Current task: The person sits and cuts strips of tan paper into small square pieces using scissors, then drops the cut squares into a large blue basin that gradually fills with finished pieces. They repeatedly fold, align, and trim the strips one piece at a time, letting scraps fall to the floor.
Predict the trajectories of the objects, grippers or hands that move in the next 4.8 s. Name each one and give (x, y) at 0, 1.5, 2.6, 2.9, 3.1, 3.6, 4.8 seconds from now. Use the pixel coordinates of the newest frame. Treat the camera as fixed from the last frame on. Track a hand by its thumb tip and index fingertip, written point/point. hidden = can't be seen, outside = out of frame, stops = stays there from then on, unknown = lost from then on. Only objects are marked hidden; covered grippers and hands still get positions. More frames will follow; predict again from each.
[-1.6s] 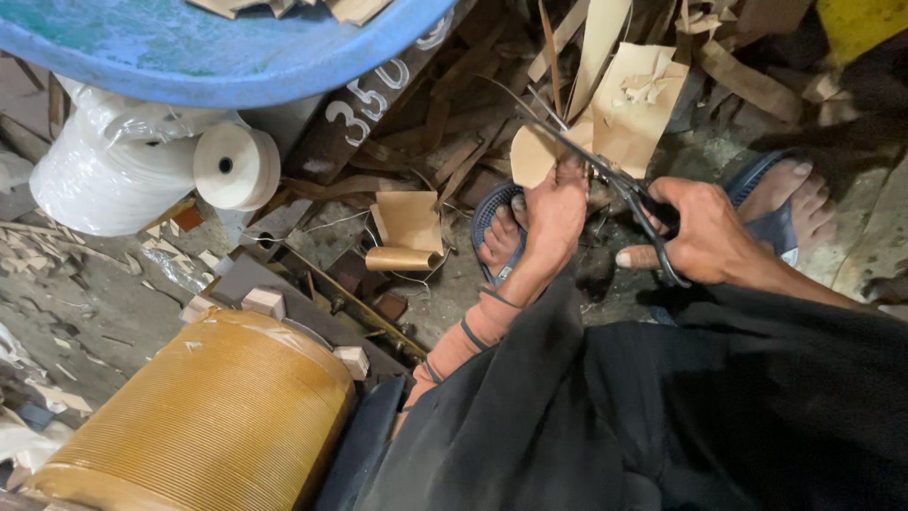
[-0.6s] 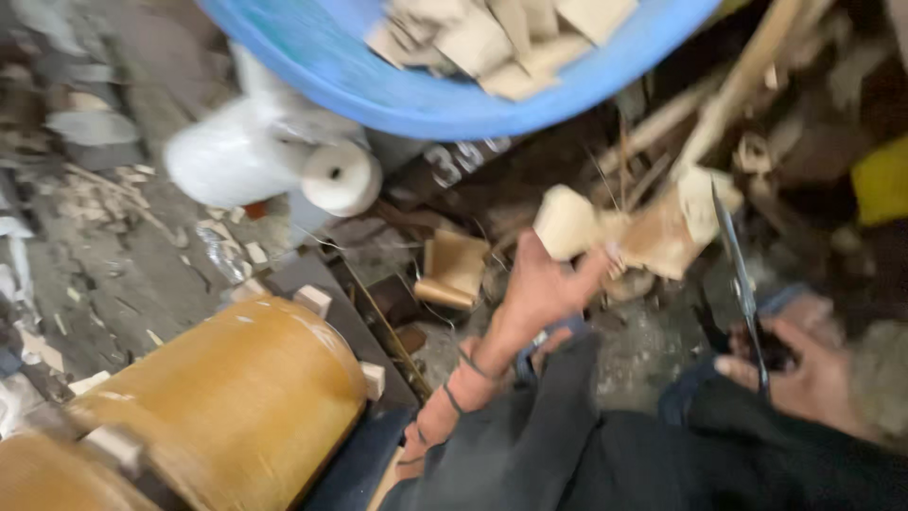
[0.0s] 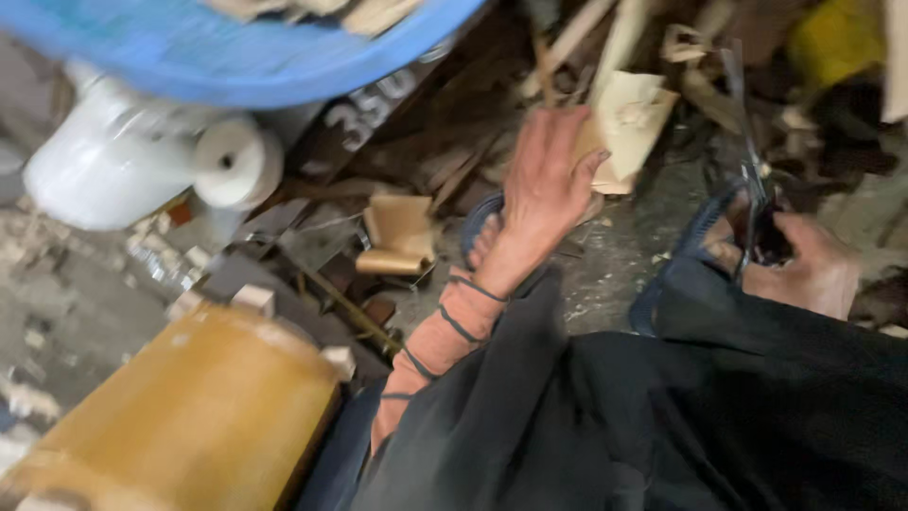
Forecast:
large black-handled scissors: (753, 177) (704, 170) (712, 168) stops
tan paper strips, folded and trimmed: (621, 131) (564, 124) (553, 111) (562, 122) (567, 127) (582, 128) (685, 145)
stack of tan paper strips: (621, 131) (566, 124) (551, 111) (557, 122) (561, 127) (572, 129) (587, 127)
left hand: (603, 155)/(589, 107) (566, 169)/(562, 123) (541, 143)/(532, 120) (548, 147)/(536, 123) (553, 152)/(542, 128) (567, 158)/(558, 133) (657, 191)/(640, 112)
right hand: (723, 247)/(762, 233) (720, 237)/(726, 226) (540, 163)/(570, 133) (559, 150)/(571, 138) (561, 148)/(572, 141) (577, 141)/(584, 142) (712, 138)/(723, 88)

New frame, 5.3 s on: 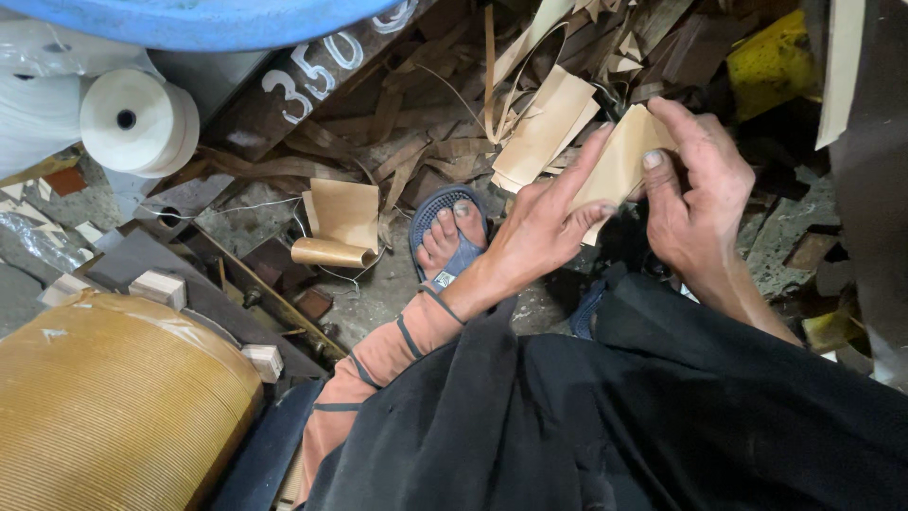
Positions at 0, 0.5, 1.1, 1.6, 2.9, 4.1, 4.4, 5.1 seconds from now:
tan paper strips, folded and trimmed: (619, 166) (617, 171) (613, 168) (609, 172) (604, 188) (610, 216) (602, 231) (562, 176)
left hand: (609, 208)/(599, 128) (580, 197)/(583, 149) (578, 211)/(584, 148) (569, 186)/(588, 149) (591, 186)/(584, 170) (579, 215)/(598, 199) (587, 239)/(621, 209) (569, 169)/(578, 157)
right hand: (647, 150)/(659, 111) (653, 146)/(655, 112) (649, 153)/(665, 95) (641, 148)/(656, 125) (613, 194)/(620, 165) (621, 220)/(640, 213) (615, 224)/(615, 219) (651, 256)/(684, 229)

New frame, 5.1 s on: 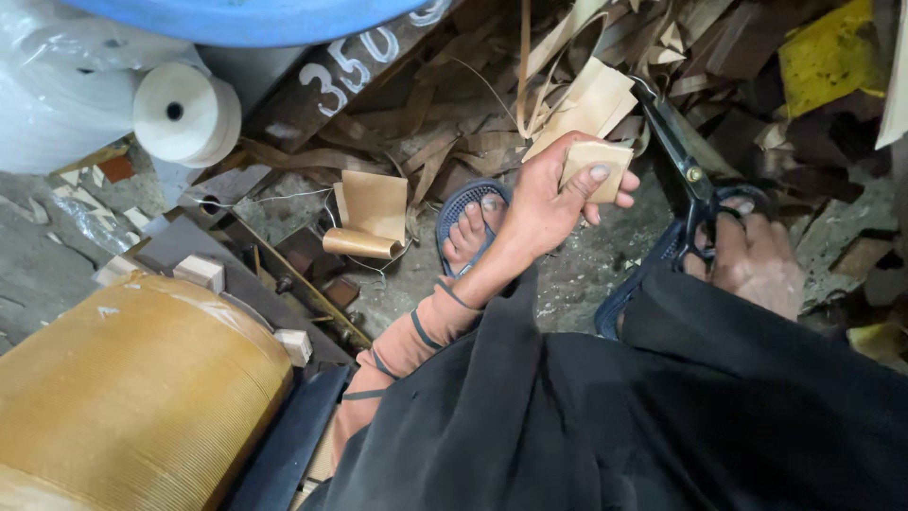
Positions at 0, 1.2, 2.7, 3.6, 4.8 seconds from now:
large black-handled scissors: (694, 175) (689, 189) (620, 186) (636, 208) (634, 235)
tan paper strips, folded and trimmed: (596, 170) (600, 144) (603, 157) (603, 178) (633, 249)
left hand: (604, 164)/(613, 151) (609, 130)/(618, 123) (613, 145)/(607, 129) (610, 190)/(607, 166) (625, 243)/(634, 222)
right hand: (687, 256)/(725, 229) (693, 304)/(696, 244) (629, 275)/(649, 232) (701, 306)/(683, 242) (655, 274)/(682, 264)

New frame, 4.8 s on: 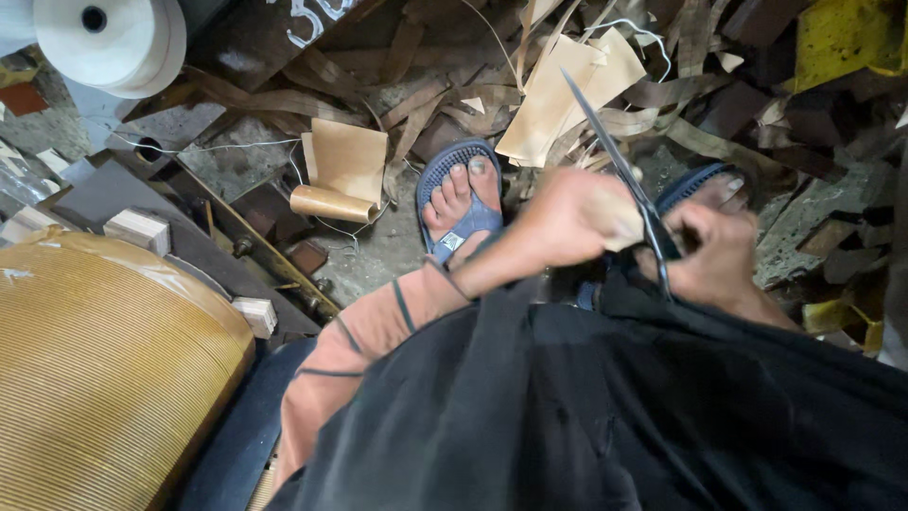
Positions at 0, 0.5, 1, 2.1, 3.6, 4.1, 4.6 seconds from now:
large black-handled scissors: (641, 203) (688, 105) (634, 151) (627, 163) (632, 145) (646, 63) (668, 135)
tan paper strips, folded and trimmed: (619, 220) (607, 187) (586, 125) (590, 138) (602, 162) (599, 180) (582, 133)
left hand: (611, 214)/(622, 192) (608, 207)/(603, 181) (594, 110)/(589, 103) (593, 120)/(593, 120) (613, 155)/(611, 160) (576, 159)/(616, 142) (578, 112)/(584, 110)
right hand: (636, 246)/(665, 237) (628, 207)/(652, 184) (629, 262)/(635, 204) (629, 287)/(636, 220) (623, 221)/(644, 211) (619, 189)/(624, 156) (637, 244)/(647, 195)

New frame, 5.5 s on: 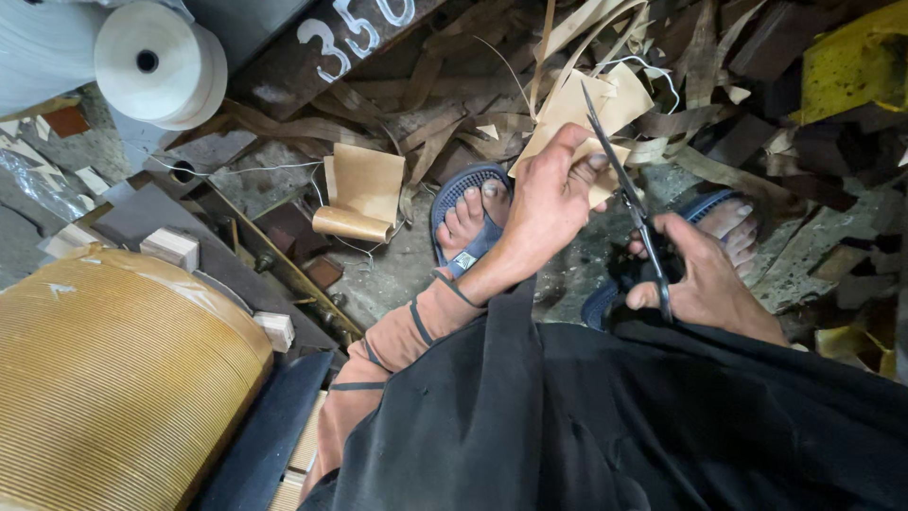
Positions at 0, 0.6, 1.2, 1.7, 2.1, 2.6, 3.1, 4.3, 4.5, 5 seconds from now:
large black-handled scissors: (631, 199) (633, 198) (634, 205) (690, 104) (709, 85) (703, 111) (737, 85) (743, 88) (753, 87) (749, 175)
tan paper strips, folded and trimmed: (602, 170) (590, 161) (601, 187) (599, 184) (610, 175) (611, 169) (611, 182) (616, 187) (615, 190) (625, 181)
left hand: (597, 155)/(598, 144) (595, 144)/(592, 143) (614, 174)/(608, 172) (592, 162)/(614, 148) (579, 166)/(614, 124) (571, 144)/(612, 123) (586, 154)/(622, 136) (606, 170)/(616, 131) (592, 183)/(618, 129) (593, 177)/(601, 153)
right hand: (624, 305)/(644, 240) (632, 265)/(647, 250) (611, 261)/(640, 246) (621, 203)/(644, 185) (642, 185)/(663, 166) (640, 186)/(678, 153) (670, 172)/(694, 152) (642, 160)/(676, 157) (651, 160)/(681, 156) (662, 185)/(679, 178)

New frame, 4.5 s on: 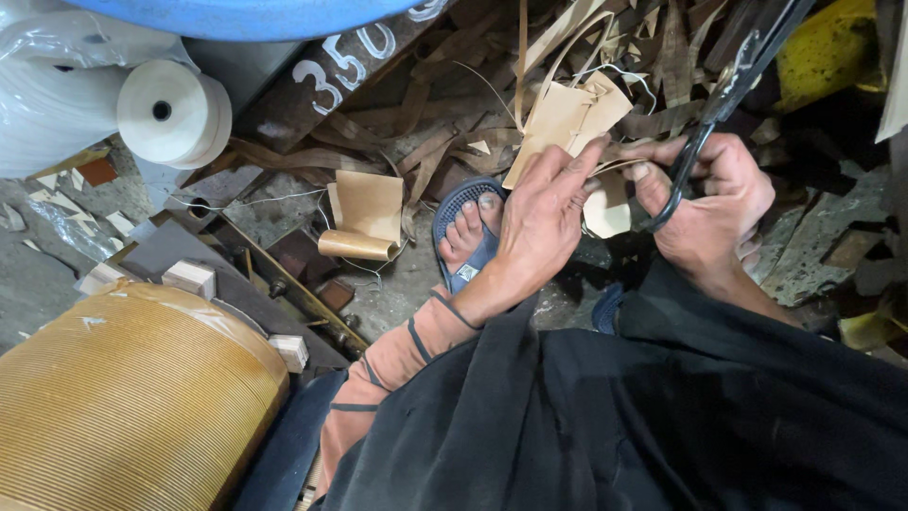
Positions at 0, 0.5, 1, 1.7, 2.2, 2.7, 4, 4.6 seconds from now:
large black-handled scissors: (729, 82) (735, 167) (733, 188) (748, 87) (687, 62) (675, 70) (648, 208) (638, 211)
tan paper strips, folded and trimmed: (607, 193) (615, 183) (623, 177) (602, 150) (604, 148) (610, 142) (609, 158) (586, 138)
left hand: (584, 188)/(603, 134) (583, 182)/(589, 159) (601, 197)/(602, 169) (599, 199)/(590, 190) (582, 169)/(564, 180) (593, 160)/(596, 140) (606, 168)/(593, 166) (569, 157)/(564, 159)
right hand: (638, 161)/(669, 155) (651, 185)/(667, 176) (652, 191)/(719, 154) (640, 175)/(669, 172) (617, 186)/(643, 162) (625, 179)/(654, 153) (662, 301)/(675, 271) (665, 320)/(652, 262)

